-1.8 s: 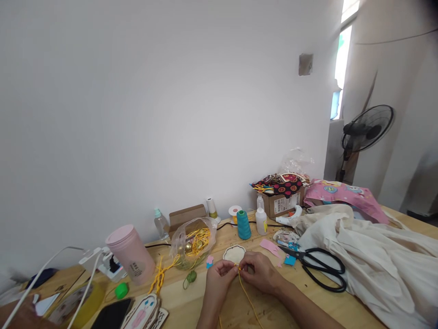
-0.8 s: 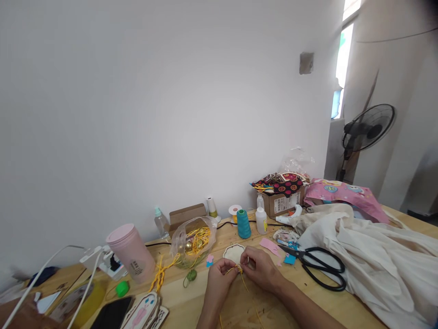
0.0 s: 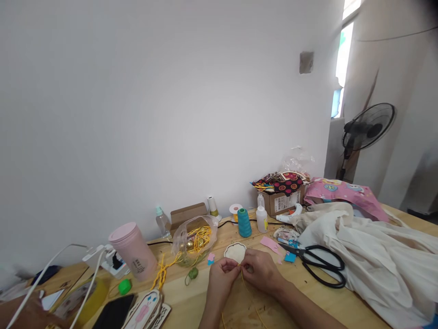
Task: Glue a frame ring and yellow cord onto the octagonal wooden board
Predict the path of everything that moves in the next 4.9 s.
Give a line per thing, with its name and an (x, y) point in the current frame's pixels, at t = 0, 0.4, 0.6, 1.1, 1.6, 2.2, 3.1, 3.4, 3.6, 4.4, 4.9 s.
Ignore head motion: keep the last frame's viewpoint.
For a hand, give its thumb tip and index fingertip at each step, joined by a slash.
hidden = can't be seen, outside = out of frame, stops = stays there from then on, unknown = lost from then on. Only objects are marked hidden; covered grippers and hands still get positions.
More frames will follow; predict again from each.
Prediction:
right hand: (246, 267)/(242, 270) (248, 266)/(244, 268) (246, 265)/(243, 267) (248, 267)/(243, 269) (253, 268)/(252, 272) (260, 249)/(259, 249) (252, 255)/(248, 261) (251, 254)/(247, 256) (250, 255)/(243, 255) (245, 259)/(241, 264) (243, 257)/(241, 262)

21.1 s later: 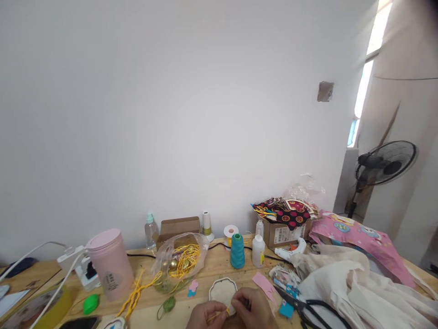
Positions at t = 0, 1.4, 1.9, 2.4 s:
yellow cord: (228, 311) hidden (222, 295) (223, 303)

